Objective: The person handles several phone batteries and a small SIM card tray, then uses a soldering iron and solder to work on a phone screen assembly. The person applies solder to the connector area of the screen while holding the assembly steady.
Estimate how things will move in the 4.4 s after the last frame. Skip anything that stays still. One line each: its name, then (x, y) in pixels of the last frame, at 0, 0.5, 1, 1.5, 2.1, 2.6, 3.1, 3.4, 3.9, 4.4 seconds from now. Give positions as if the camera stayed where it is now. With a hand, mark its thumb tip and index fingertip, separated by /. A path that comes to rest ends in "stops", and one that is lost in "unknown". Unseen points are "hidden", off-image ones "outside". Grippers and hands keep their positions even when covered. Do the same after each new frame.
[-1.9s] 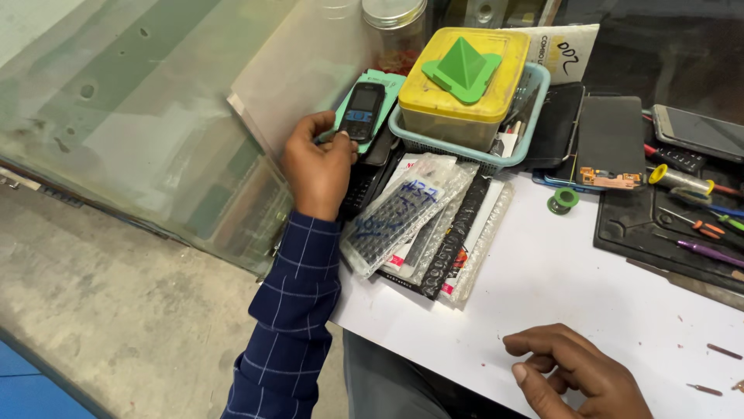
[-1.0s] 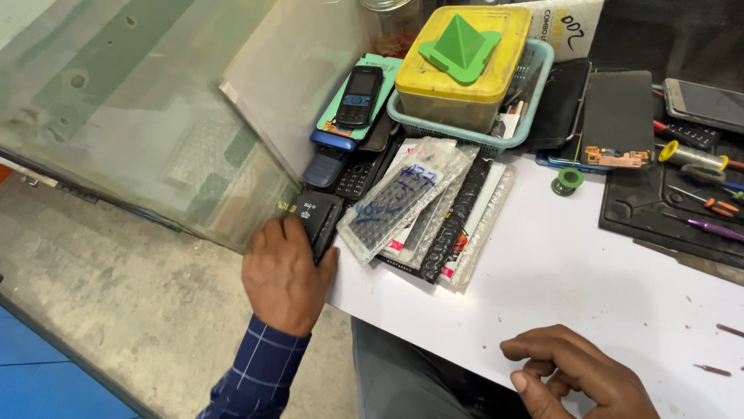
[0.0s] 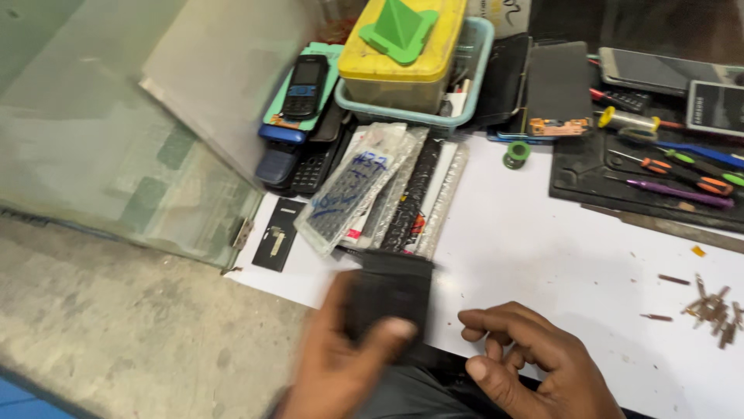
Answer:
small black Big-M battery: (387, 303) (572, 287) (558, 284) (592, 308) (589, 304) (515, 212) stops
black Mi phone battery: hidden hidden hidden (553, 285) (553, 285) (553, 285) (612, 267) (660, 279) (512, 192) (530, 199)
left hand: (405, 323)/(385, 275) (544, 318)/(499, 254) (502, 320)/(481, 294) (511, 325)/(496, 303) (555, 342)/(536, 333) (497, 321)/(485, 323) (500, 326)/(487, 323) (503, 327)/(490, 321) (507, 323)/(493, 315) (509, 324)/(497, 318)
right hand: (481, 365)/(481, 328) (572, 317)/(593, 290) (551, 320)/(589, 264) (597, 337)/(621, 289) (590, 338)/(623, 285) (526, 244)/(558, 190) (624, 310)/(630, 271) (731, 287)/(640, 264) (506, 218)/(535, 172) (526, 229)/(561, 177)

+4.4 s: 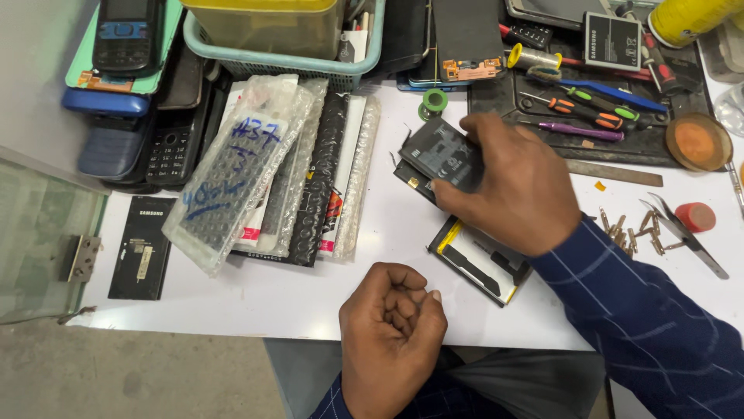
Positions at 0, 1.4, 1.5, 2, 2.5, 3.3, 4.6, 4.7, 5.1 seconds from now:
black Mi phone battery: (445, 156) (423, 171) (423, 171) (423, 171) (423, 171) (423, 171) (423, 171) (423, 171) hidden
silver Nyno battery with yellow edges: (479, 261) (479, 261) (484, 262) (590, 264) (560, 305) (543, 337) (466, 172) (445, 163) (423, 171)
left hand: (438, 294)/(425, 290) (437, 297)/(421, 291) (435, 298)/(419, 292) (450, 303)/(441, 284) (511, 295)/(506, 288) (469, 284)/(471, 282) (422, 292)/(410, 266) stops
right hand: (442, 189)/(471, 128) (478, 308)/(503, 232) (485, 308)/(506, 236) (670, 264)/(550, 231) (634, 305)/(522, 280) (604, 375)/(521, 315) (464, 212)/(485, 156) (447, 197)/(466, 143) (434, 207)/(456, 134)

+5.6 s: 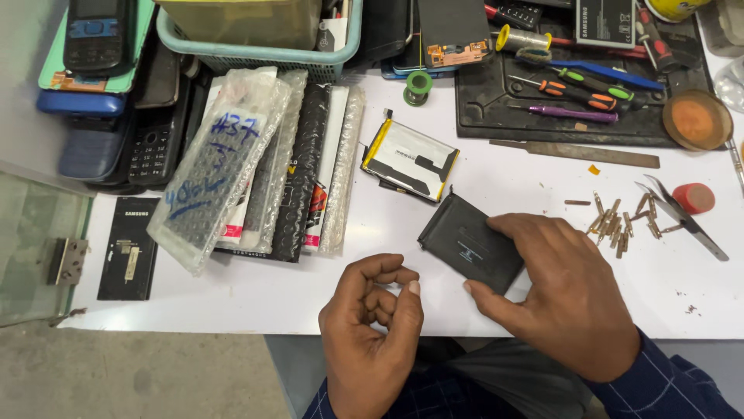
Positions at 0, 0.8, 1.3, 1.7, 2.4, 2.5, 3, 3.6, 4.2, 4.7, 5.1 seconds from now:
black Mi phone battery: (472, 244) (542, 311) (510, 337) (514, 353) (493, 289) (484, 217) (411, 157) stops
black Mi phone battery: hidden (470, 240) (470, 240) (470, 240) (470, 240) (470, 240) (470, 240) (487, 260) (501, 302) (520, 329) (512, 338)
left hand: (412, 287)/(400, 262) (473, 298)/(476, 278) (492, 304)/(495, 279) (498, 321)/(496, 302) (430, 312)/(409, 252) (407, 292)/(386, 247) (403, 288)/(388, 253) (408, 290)/(396, 260) (493, 318)/(487, 298) (488, 325)/(488, 311) (495, 307)/(494, 297)
right hand: (477, 286)/(498, 223) (604, 313)/(503, 294) (557, 348)/(484, 325) (539, 373)/(493, 331) (504, 343)/(500, 278) (486, 263)/(506, 204) (415, 199)/(434, 121) (488, 299)/(511, 236) (483, 338)/(541, 282) (541, 312)/(537, 294) (561, 292)/(551, 291)

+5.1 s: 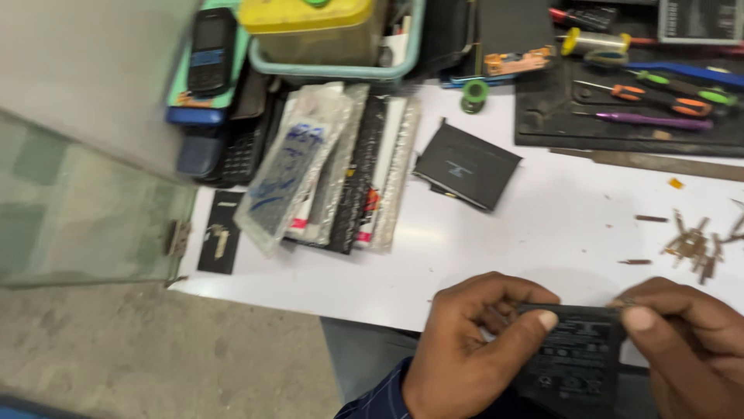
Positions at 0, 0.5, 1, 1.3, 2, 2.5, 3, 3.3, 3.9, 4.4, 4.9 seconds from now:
black Mi phone battery: (567, 355) (573, 346) (568, 332) (569, 308) (521, 233) (468, 158) stops
small dark gray battery with gold contacts: hidden hidden hidden hidden hidden hidden hidden hidden (181, 200) (558, 331) (548, 305)
left hand: (548, 320)/(549, 310) (549, 314)/(556, 304) (534, 296)/(539, 282) (519, 289)/(520, 268) (499, 272)/(486, 244) (403, 273)/(394, 248) (228, 158)/(198, 144) (222, 130)/(189, 139) (215, 227)/(158, 217) (576, 369)/(555, 307) (562, 331)/(552, 274)
right hand: (636, 316)/(623, 313) (645, 306)/(642, 309) (605, 324)/(599, 306) (603, 314)/(591, 301) (518, 284)/(575, 192) (478, 199)/(508, 119) (478, 212)/(512, 130) (479, 231)/(505, 145) (520, 289)/(537, 224) (586, 337)/(566, 298) (635, 342)/(594, 367)

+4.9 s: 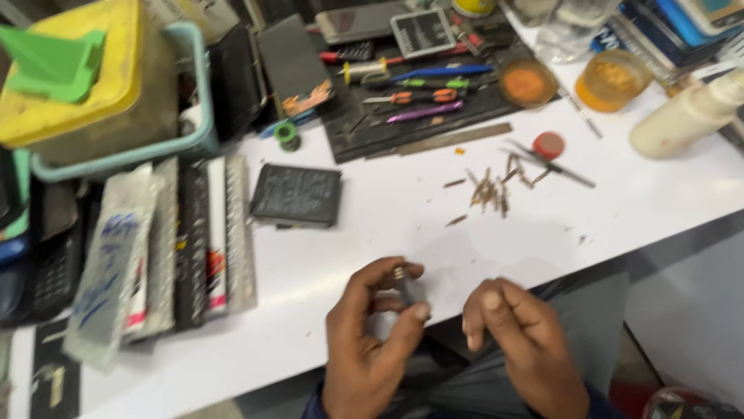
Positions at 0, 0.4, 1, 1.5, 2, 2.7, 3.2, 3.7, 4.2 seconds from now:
small dark gray battery with gold contacts: (408, 290) (430, 276) (611, 253) outside (724, 258) (459, 275) (489, 131) hidden hidden
round jar of amber flux: (611, 81) (611, 81) (611, 81) (611, 81) (611, 81) (611, 81) (611, 81) (596, 88) (609, 185)
left hand: (425, 306)/(402, 262) (440, 281)/(422, 245) (637, 286)/(616, 226) outside outside/(726, 230) (482, 295)/(457, 252) (521, 129)/(518, 123) (602, 102)/(591, 59) (622, 208)/(592, 164)
right hand: (488, 287)/(474, 324) (486, 317)/(484, 286) (700, 261)/(683, 239) outside outside outside outside outside outside

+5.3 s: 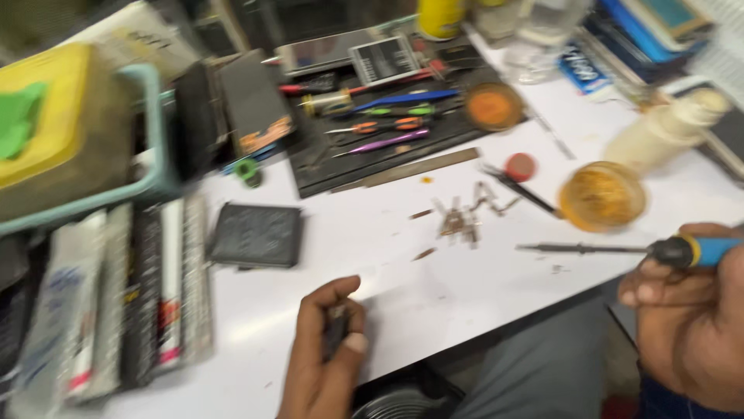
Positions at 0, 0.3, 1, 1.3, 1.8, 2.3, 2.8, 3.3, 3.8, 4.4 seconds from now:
small dark gray battery with gold contacts: (336, 332) (353, 328) (369, 333) (361, 330) (354, 325) stops
blue and yellow soldering iron: (692, 253) (564, 253) (568, 294) (572, 298) (557, 306) (550, 309) (545, 312) (565, 302) (564, 306) (566, 299)
left hand: (353, 347)/(347, 293) (367, 332)/(371, 311) (366, 337)/(367, 318) (367, 326)/(359, 312) (361, 322)/(353, 317) (358, 324)/(350, 321) (358, 325)/(349, 316) (360, 319)/(350, 308) (365, 317)/(355, 306) (362, 320)/(346, 334)
right hand: (741, 254)/(689, 249) (603, 271)/(573, 252) (600, 288)/(560, 270) (584, 281)/(556, 317) (580, 290)/(562, 276) (543, 284)/(526, 312) (538, 304)/(532, 302) (561, 284)/(546, 296) (558, 288)/(537, 312) (551, 283)/(540, 298)

